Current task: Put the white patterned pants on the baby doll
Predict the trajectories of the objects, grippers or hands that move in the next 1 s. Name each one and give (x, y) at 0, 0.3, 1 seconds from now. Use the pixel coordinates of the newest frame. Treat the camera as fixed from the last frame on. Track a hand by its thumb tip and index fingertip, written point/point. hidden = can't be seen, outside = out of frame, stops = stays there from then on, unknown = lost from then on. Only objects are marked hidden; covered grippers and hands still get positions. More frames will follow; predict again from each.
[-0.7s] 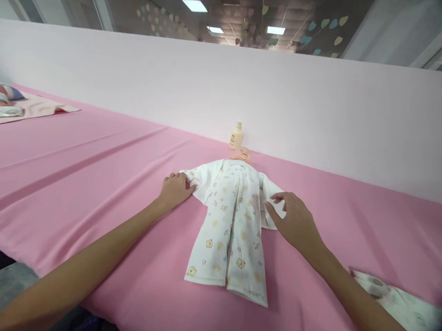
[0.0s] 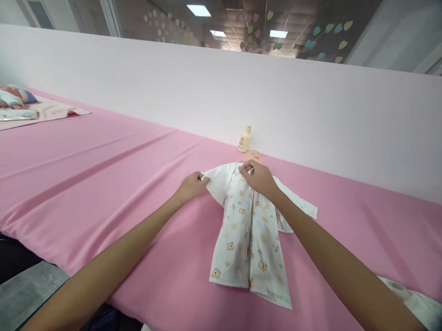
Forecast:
left hand: (208, 180)/(204, 184) (246, 190)/(245, 187) (230, 205)/(235, 193)

